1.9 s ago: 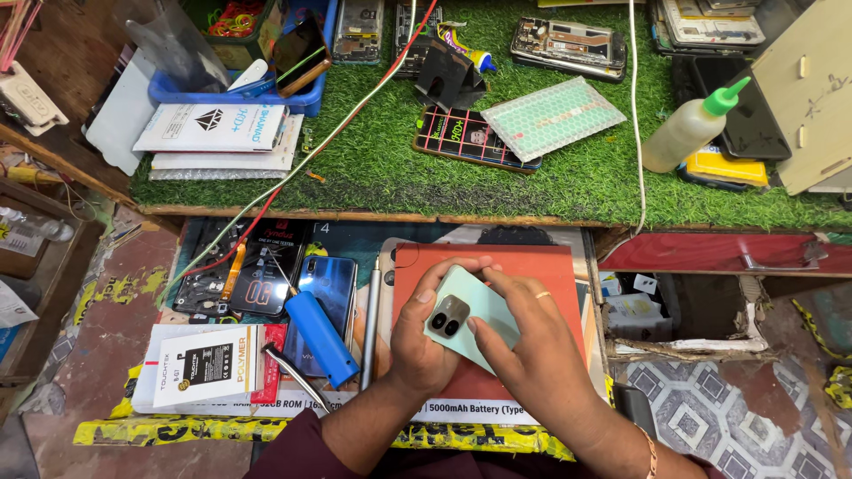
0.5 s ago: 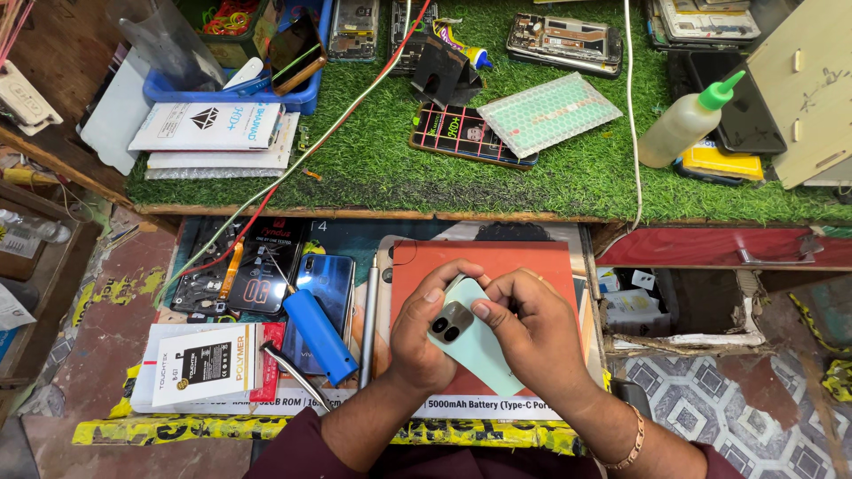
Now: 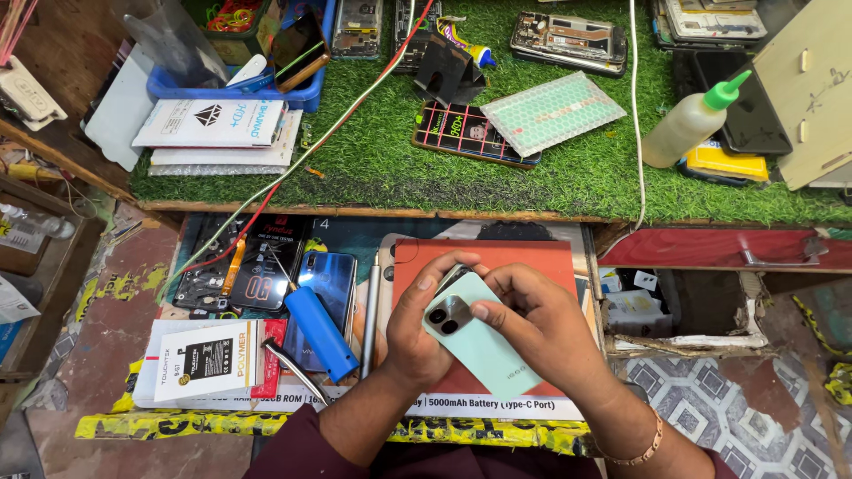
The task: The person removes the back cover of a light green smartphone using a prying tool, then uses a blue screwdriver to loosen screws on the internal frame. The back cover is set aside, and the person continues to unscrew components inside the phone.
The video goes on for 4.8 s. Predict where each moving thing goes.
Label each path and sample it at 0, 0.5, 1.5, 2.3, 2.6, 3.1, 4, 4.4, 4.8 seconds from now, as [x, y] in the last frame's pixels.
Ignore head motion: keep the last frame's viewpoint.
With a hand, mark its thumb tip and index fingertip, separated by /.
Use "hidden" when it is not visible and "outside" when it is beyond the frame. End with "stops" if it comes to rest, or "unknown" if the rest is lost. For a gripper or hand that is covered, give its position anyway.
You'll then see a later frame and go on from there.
light green phone back cover with gray inside: [482, 337] [484, 345] [480, 358] [485, 338] [490, 334] [508, 331] [545, 303] [509, 325] [501, 322]
smartphone body with exposed battery: [455, 277] [455, 279] [453, 289] [459, 344] [464, 356] [451, 363] [444, 329] [441, 324] [449, 331]
left hand: [423, 278]/[471, 260] [427, 272]/[473, 261] [427, 266]/[462, 264] [425, 282]/[456, 240] [434, 278]/[469, 249] [447, 270]/[499, 275] [408, 257]/[478, 271] [401, 249]/[471, 266] [425, 256]/[485, 266]
right hand: [478, 308]/[480, 294] [475, 323]/[472, 317] [478, 348]/[500, 343] [480, 314]/[503, 245] [457, 343]/[500, 246] [480, 357]/[488, 246] [567, 276]/[508, 255] [534, 285]/[517, 252] [537, 283]/[518, 268]

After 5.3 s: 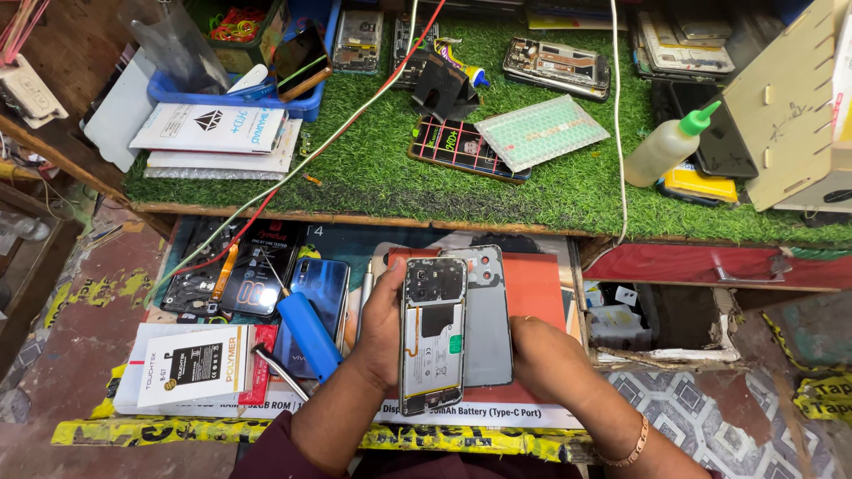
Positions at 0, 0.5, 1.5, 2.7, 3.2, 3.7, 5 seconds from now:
light green phone back cover with gray inside: [485, 317] [482, 321] [493, 337] [492, 319] stops
smartphone body with exposed battery: [433, 335] [430, 338] [437, 336] [428, 363] [459, 412] [467, 412] [436, 275]
blue electric screwdriver: [309, 337] [309, 337] [309, 337] [303, 335] [337, 305] [524, 309] [516, 329]
left hand: [401, 258]/[464, 267] [400, 262]/[462, 270] [400, 259]/[458, 268] [378, 255]/[475, 259] [412, 315]/[500, 318] [415, 367]/[512, 428] [383, 243]/[464, 239]
right hand: [513, 350]/[510, 341] [502, 358]/[503, 349] [509, 325]/[525, 291] [383, 368]/[369, 349] [408, 276]/[458, 260] [525, 276]/[490, 290] [522, 316]/[498, 295]

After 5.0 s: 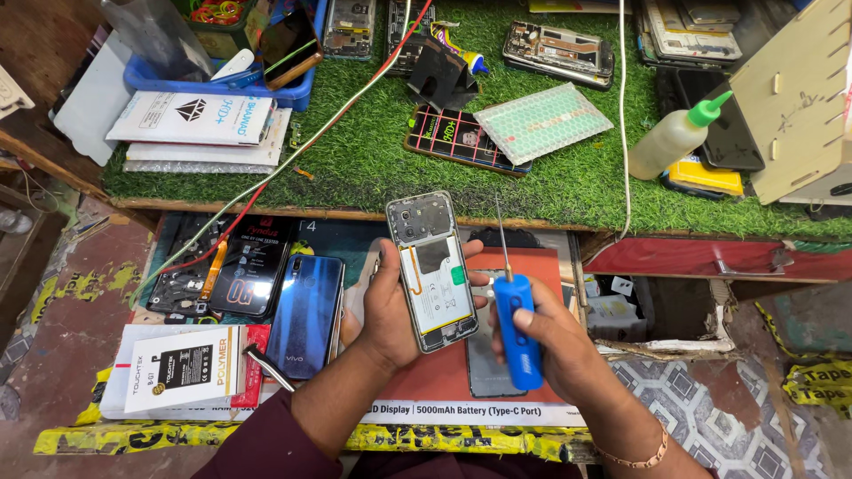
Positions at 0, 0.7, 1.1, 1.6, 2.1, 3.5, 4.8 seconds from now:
smartphone body with exposed battery: [433, 271] [444, 282] [443, 282] [435, 278] [431, 273] [430, 274] [396, 257]
blue electric screwdriver: [518, 333] [490, 337] [485, 342] [480, 348] [470, 355] [474, 355] [455, 368]
left hand: [377, 239]/[462, 234] [391, 247]/[476, 257] [390, 249]/[473, 255] [381, 247]/[467, 249] [375, 252]/[459, 242] [373, 243]/[459, 247] [326, 248]/[408, 203]
right hand: [522, 314]/[497, 292] [486, 349]/[490, 326] [484, 356]/[485, 332] [478, 363]/[478, 336] [467, 365]/[465, 356] [468, 368]/[469, 352] [451, 383]/[460, 376]

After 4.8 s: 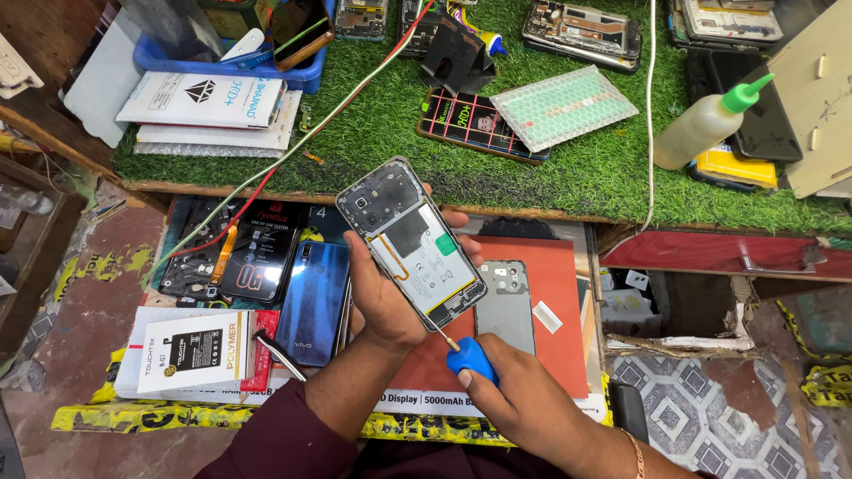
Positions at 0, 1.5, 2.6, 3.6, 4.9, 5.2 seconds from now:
smartphone body with exposed battery: [411, 245] [409, 234] [391, 228] [423, 246] [426, 253] [436, 259]
left hand: [340, 233]/[424, 188] [348, 224]/[419, 183] [328, 223]/[398, 178] [352, 245]/[446, 203] [353, 253]/[468, 226] [360, 259]/[466, 222]
right hand: [465, 374]/[474, 368] [463, 374]/[472, 371] [462, 378]/[469, 373] [468, 369]/[468, 349] [462, 372]/[464, 360] [469, 367]/[468, 345]

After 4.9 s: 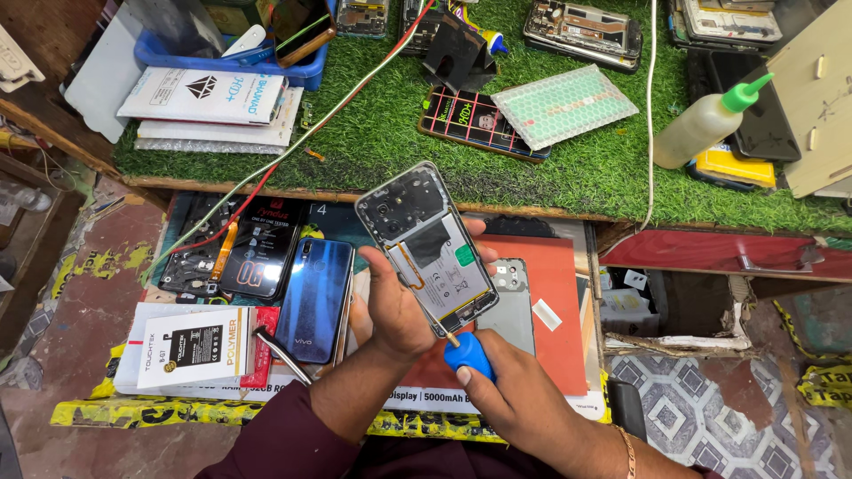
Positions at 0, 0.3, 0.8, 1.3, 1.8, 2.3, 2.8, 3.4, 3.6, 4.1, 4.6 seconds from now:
smartphone body with exposed battery: [427, 249] [437, 254] [471, 287] [495, 330] [495, 330] [495, 330] [514, 290] [447, 207] [437, 202] [439, 206] [469, 215]
blue electric screwdriver: [469, 357] [474, 350] [510, 360] [526, 361] [529, 363] [526, 383] [541, 355] [516, 375] [511, 367] [507, 365] [516, 362]
left hand: [353, 250]/[468, 223] [360, 256]/[466, 220] [438, 237]/[486, 260] [435, 267]/[451, 250] [444, 255]/[453, 233] [355, 184]/[368, 166] [473, 259]/[525, 292] [397, 202]/[458, 180] [389, 201]/[455, 180] [399, 209]/[453, 182] [421, 206]/[480, 196]
right hand: [462, 370]/[464, 357] [469, 364]/[468, 343] [517, 324]/[480, 322] [509, 336]/[497, 344] [516, 328]/[509, 355] [508, 346]/[494, 369] [550, 312]/[506, 323] [504, 361]/[508, 372] [497, 361]/[501, 374] [502, 369]/[510, 384] [507, 375]/[522, 368]

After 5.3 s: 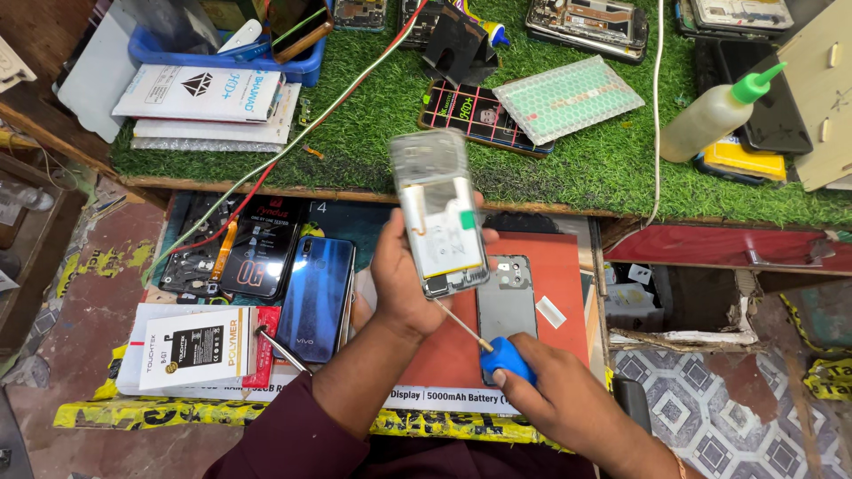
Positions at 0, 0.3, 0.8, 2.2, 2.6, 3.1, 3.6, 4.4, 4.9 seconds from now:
smartphone body with exposed battery: [439, 214] [396, 204] [391, 202] [405, 204] [397, 203] [466, 225] [486, 255] [478, 254] [486, 255]
blue electric screwdriver: [509, 365] [491, 367] [491, 367] [494, 368] [493, 371] [521, 349] [520, 355] [521, 360] [514, 360]
left hand: [398, 205]/[457, 182] [349, 219]/[407, 169] [344, 220]/[406, 172] [373, 219]/[423, 174] [361, 224]/[412, 171] [426, 214]/[485, 208] [451, 228]/[501, 236] [441, 221]/[492, 230] [447, 228]/[497, 236]
right hand: [499, 374]/[504, 362] [485, 375]/[486, 372] [483, 377]/[485, 362] [486, 379]/[489, 362] [483, 382]/[483, 367] [514, 370]/[528, 337] [512, 374]/[530, 349] [515, 379]/[525, 349] [508, 379]/[519, 351]

